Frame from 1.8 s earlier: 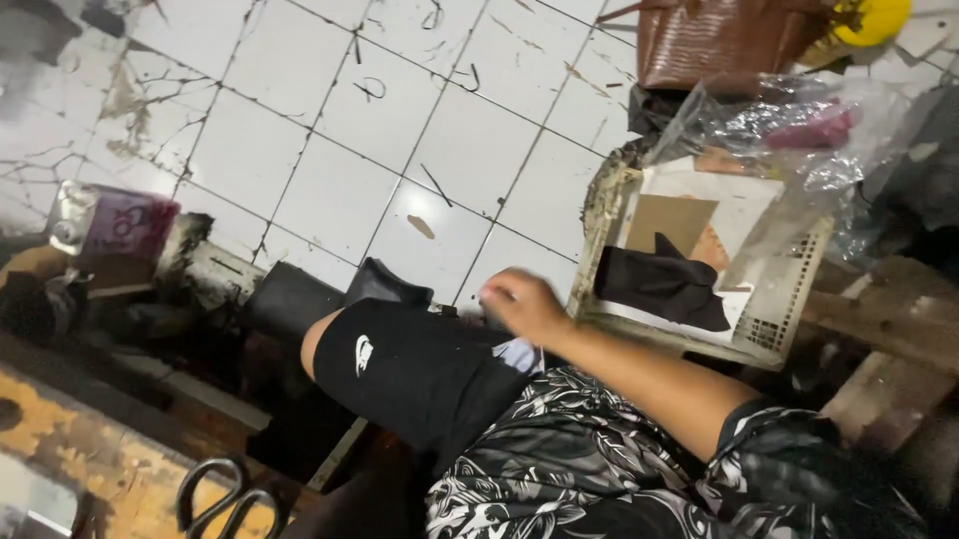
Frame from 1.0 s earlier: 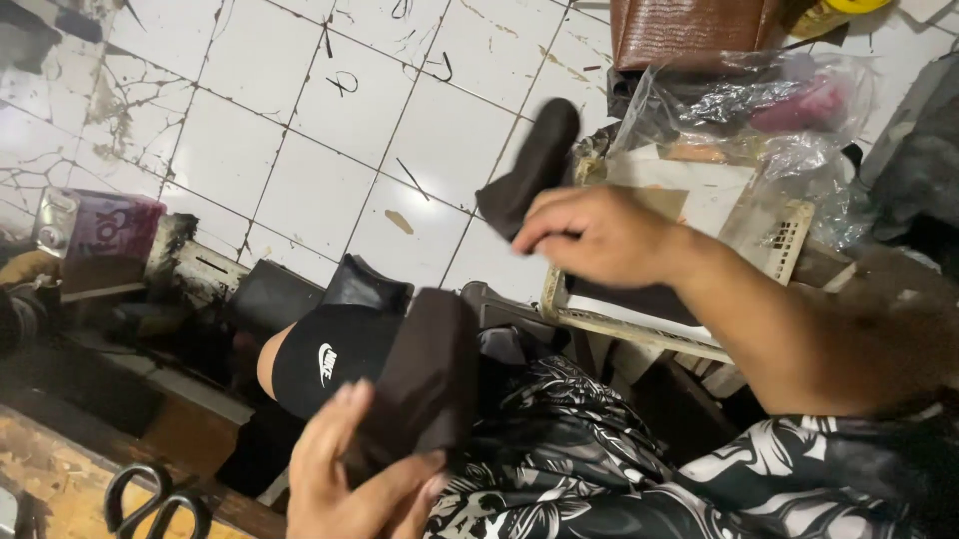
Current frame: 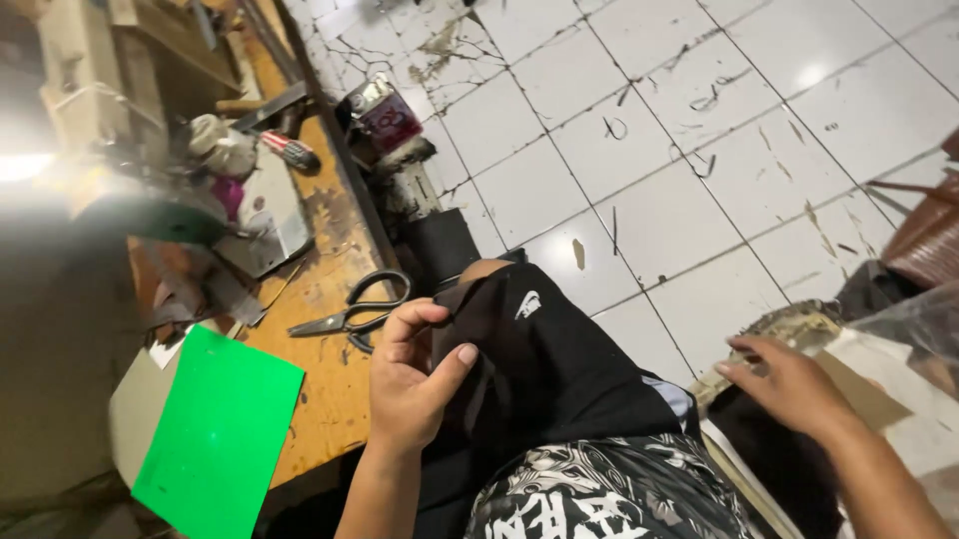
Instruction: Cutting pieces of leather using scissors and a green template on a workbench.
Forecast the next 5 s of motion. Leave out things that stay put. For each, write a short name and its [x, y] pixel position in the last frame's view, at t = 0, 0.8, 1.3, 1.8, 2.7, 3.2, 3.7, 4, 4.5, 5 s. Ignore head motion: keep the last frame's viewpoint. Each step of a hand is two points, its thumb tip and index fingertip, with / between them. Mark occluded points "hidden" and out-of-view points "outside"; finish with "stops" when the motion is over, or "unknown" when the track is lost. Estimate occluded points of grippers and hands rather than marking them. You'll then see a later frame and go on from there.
dark brown leather sheet: [479, 352] [255, 489] [126, 469] [264, 421] [323, 393] [326, 390] [330, 391] [337, 391] [326, 391] [331, 386]
left hand: [467, 352]/[438, 319] [293, 532]/[173, 482] outside/[68, 530] [296, 523]/[278, 520] [299, 538]/[331, 492] outside/[345, 500] [321, 532]/[350, 491] [353, 506]/[350, 502] [284, 499]/[296, 486] [266, 481]/[273, 466]
right hand: [721, 375]/[733, 357] [216, 449]/[214, 460] [104, 381]/[91, 386] [341, 460]/[333, 457] [420, 318]/[426, 310] [416, 329]/[421, 314] [416, 325]/[420, 316] [425, 328]/[428, 314] [435, 299]/[433, 301] [442, 323]/[440, 302]

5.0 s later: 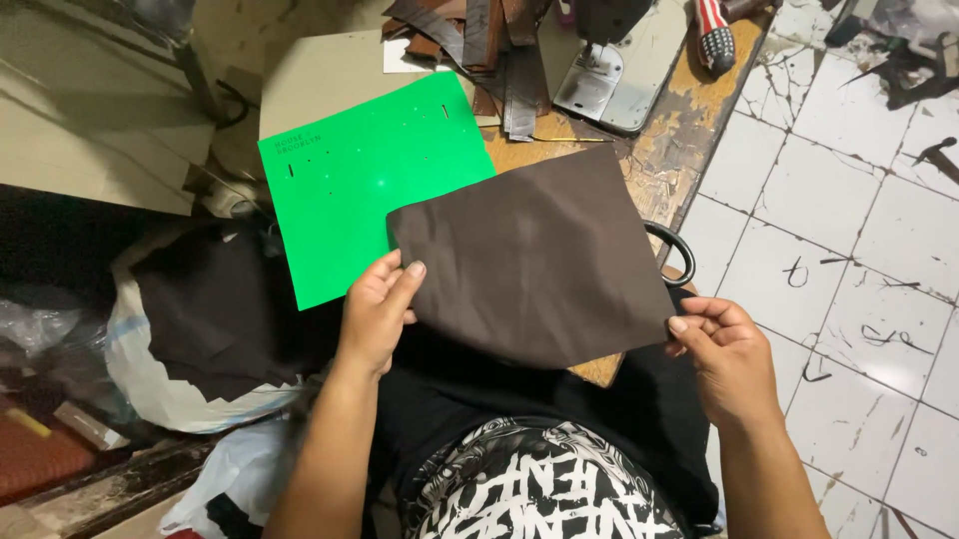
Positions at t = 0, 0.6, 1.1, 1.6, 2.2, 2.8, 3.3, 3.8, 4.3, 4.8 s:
black-handled scissors: [671, 255] [671, 255] [671, 255] [671, 255] [671, 255] [671, 255] [671, 255] [671, 255] [604, 238] [634, 364]
dark brown leather sheet: [532, 259] [554, 268] [533, 369] [550, 403] [569, 372] [568, 385] [549, 400] [554, 451] [527, 402] [505, 420]
left hand: [409, 269]/[408, 255] [466, 244]/[465, 220] [540, 389]/[540, 369] [517, 390]/[536, 372] [515, 332]/[504, 319] [494, 331]/[464, 278] [464, 348]/[456, 313] [561, 426]/[563, 397] [499, 357]/[500, 357] [482, 366]/[485, 367]
right hand: [677, 323]/[688, 304] [684, 325]/[694, 312] [589, 362]/[572, 355] [608, 415]/[608, 378] [663, 323]/[661, 301] [671, 323]/[666, 307] [637, 356]/[644, 351] [572, 411]/[570, 404] [621, 282]/[633, 263] [622, 416]/[646, 363]

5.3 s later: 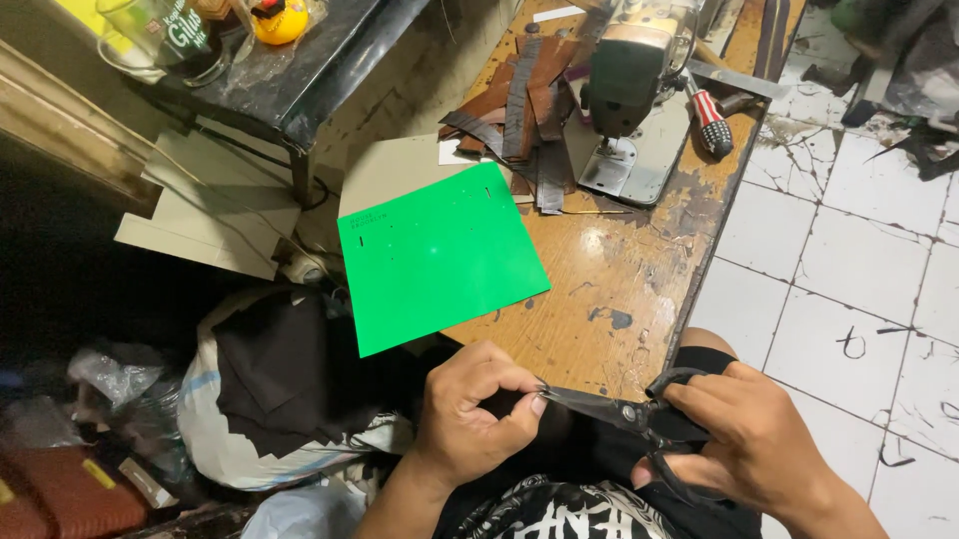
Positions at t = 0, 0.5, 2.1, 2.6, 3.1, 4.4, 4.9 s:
black-handled scissors: [641, 419] [645, 407] [635, 320] [635, 320] [625, 317] hidden hidden
dark brown leather sheet: [547, 437] [553, 430] outside hidden hidden hidden hidden
right hand: [638, 482]/[663, 399] [634, 461]/[659, 388] outside [857, 464]/[856, 461] [642, 353]/[664, 322] [570, 352]/[583, 372] unknown

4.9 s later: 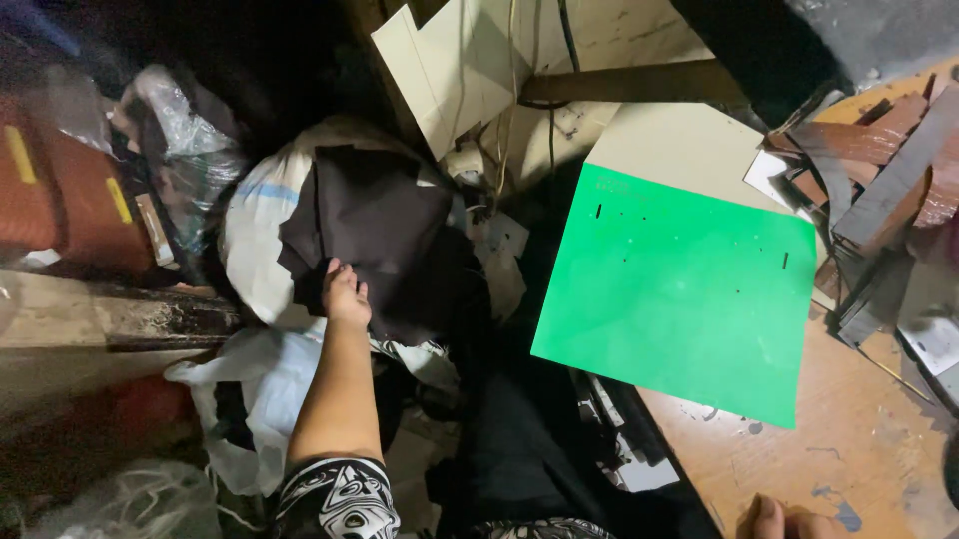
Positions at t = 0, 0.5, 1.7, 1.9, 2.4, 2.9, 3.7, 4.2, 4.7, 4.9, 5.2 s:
dark brown leather sheet: [378, 217] [371, 231] outside outside outside [755, 477] [731, 450] [739, 469] [719, 450] [714, 448] [723, 455]
left hand: [347, 263]/[334, 257] [347, 258]/[329, 242] outside outside outside [608, 496]/[646, 503] [595, 437]/[608, 418] [590, 449]/[623, 450] [617, 474]/[618, 446] [613, 464]/[614, 436] [612, 459]/[613, 429]

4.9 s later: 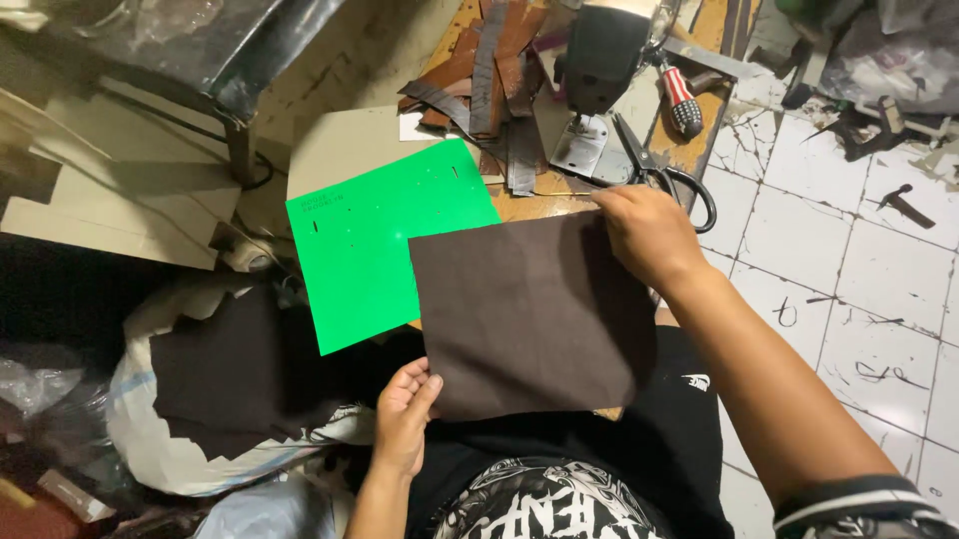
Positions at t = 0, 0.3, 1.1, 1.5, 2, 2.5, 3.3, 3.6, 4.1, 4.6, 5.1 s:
green template sheet: [375, 240] [375, 240] [375, 240] [375, 240] [375, 240] [378, 233] [224, 369] [234, 327] [546, 292] [535, 279] [542, 287]
dark brown leather sheet: [532, 317] [535, 318] [521, 319] [520, 319] [514, 301] [517, 287] [525, 280] [530, 279] [516, 197] stops
thin gold marking pen: [563, 193] [561, 192] [546, 265] [603, 305] [594, 288] [583, 348] [577, 342] [602, 349] hidden hidden hidden
left hand: [436, 380]/[434, 360] [428, 376]/[426, 356] [432, 363]/[426, 346] [424, 363]/[417, 349] [414, 352]/[409, 342] [351, 329]/[364, 342] [216, 475]/[174, 448] [249, 479]/[193, 419] [454, 375]/[462, 378] [416, 351]/[395, 332] [416, 354]/[411, 345]
right hand: [611, 214]/[597, 202] [577, 202]/[579, 200] [554, 267]/[537, 201] [582, 273]/[583, 246] [559, 278]/[570, 232] [547, 334]/[549, 279] [546, 327]/[559, 280] [569, 330]/[581, 287] [647, 329]/[629, 327] [629, 309]/[637, 287] [623, 235]/[634, 220]

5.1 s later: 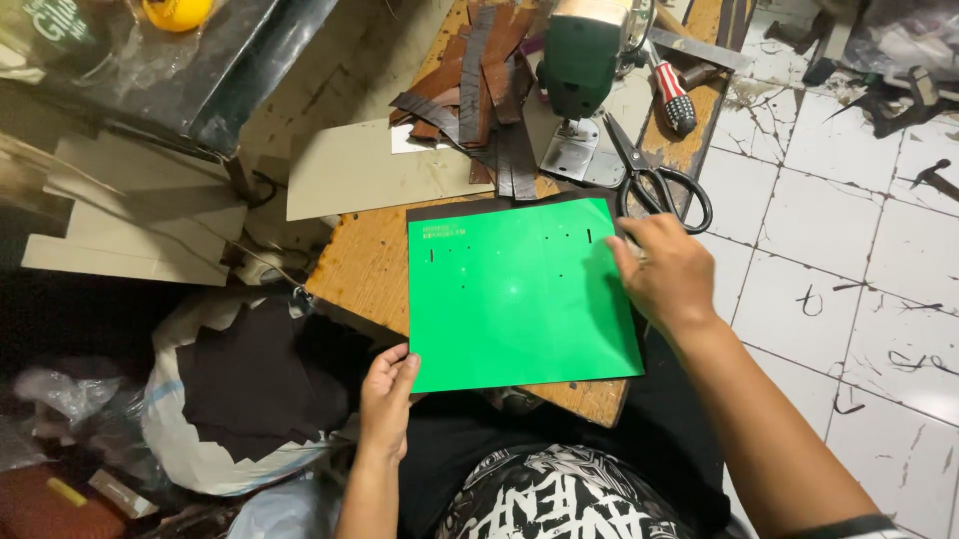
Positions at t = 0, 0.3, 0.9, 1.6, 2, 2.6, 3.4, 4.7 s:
grey-brown leather strips: [515, 162] [506, 147] [496, 137] [518, 152] stops
left hand: [413, 360]/[410, 350] [399, 354]/[387, 337] [414, 353]/[409, 346] [416, 358]/[414, 349] [416, 358]/[411, 352] [407, 369]/[405, 366] [409, 349]/[404, 347] [432, 283]/[411, 245]
right hand: [611, 237]/[622, 221] [502, 210]/[500, 160] [487, 178]/[488, 140] [614, 226]/[625, 209] [639, 321]/[656, 315] [613, 332]/[622, 298] [623, 325]/[628, 300] [592, 275]/[606, 246]

